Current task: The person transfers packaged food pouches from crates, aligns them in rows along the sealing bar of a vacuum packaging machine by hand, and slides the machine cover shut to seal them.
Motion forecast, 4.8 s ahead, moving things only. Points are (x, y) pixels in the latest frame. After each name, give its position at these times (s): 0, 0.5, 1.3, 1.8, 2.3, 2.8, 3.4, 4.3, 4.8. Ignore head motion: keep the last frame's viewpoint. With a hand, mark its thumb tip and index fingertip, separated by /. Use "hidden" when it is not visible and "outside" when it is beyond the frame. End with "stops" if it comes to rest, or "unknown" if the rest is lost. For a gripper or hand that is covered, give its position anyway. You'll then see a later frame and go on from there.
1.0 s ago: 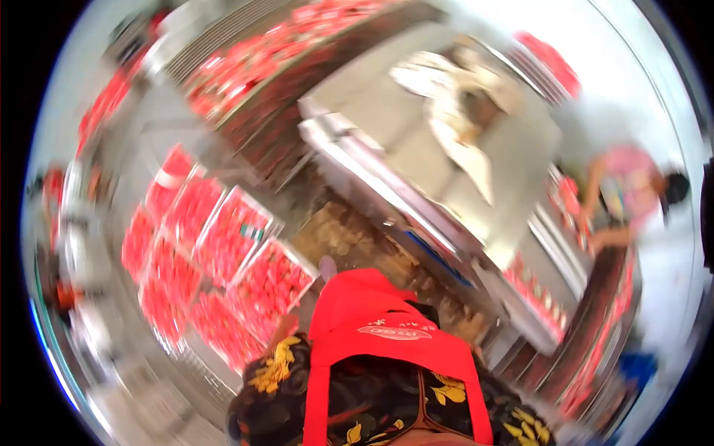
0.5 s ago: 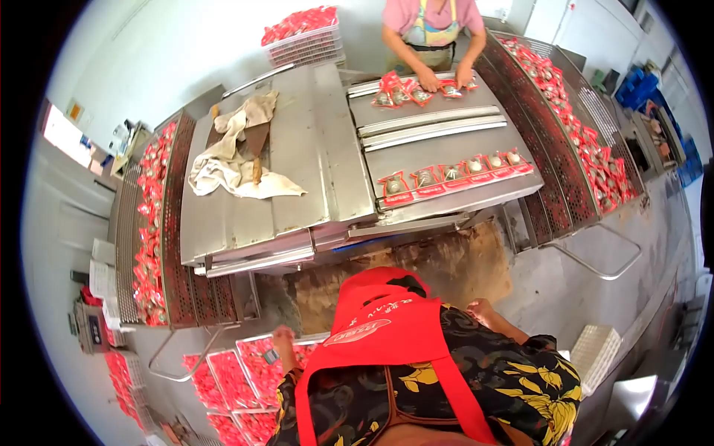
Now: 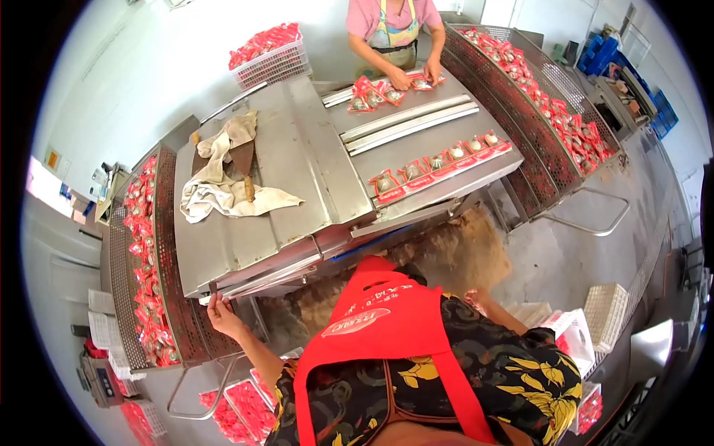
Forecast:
left hand: (216, 300)/(215, 294) (226, 292)/(226, 278) (237, 300)/(227, 287) (239, 299)/(228, 287) (242, 297)/(229, 286) (242, 298)/(229, 286) (242, 297)/(227, 284) (241, 291)/(232, 282) (245, 291)/(229, 282)
right hand: (466, 295)/(465, 297) (456, 308)/(456, 306) (466, 274)/(465, 275) (482, 272)/(480, 274) (481, 271)/(480, 273) (475, 271)/(474, 273) (474, 271)/(473, 274) (470, 272)/(470, 272) (452, 185)/(451, 194)

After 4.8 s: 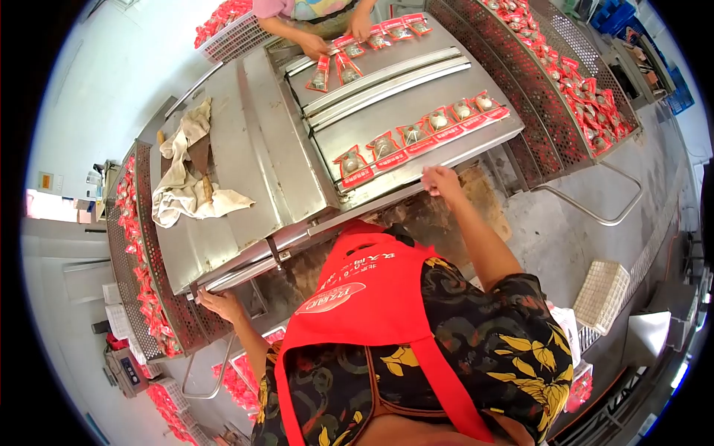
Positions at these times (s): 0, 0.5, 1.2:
left hand: (219, 291)/(202, 286) (261, 333)/(244, 333) (278, 336)/(262, 333)
right hand: (425, 167)/(425, 177) (413, 151)/(417, 158) (388, 168)/(390, 171)

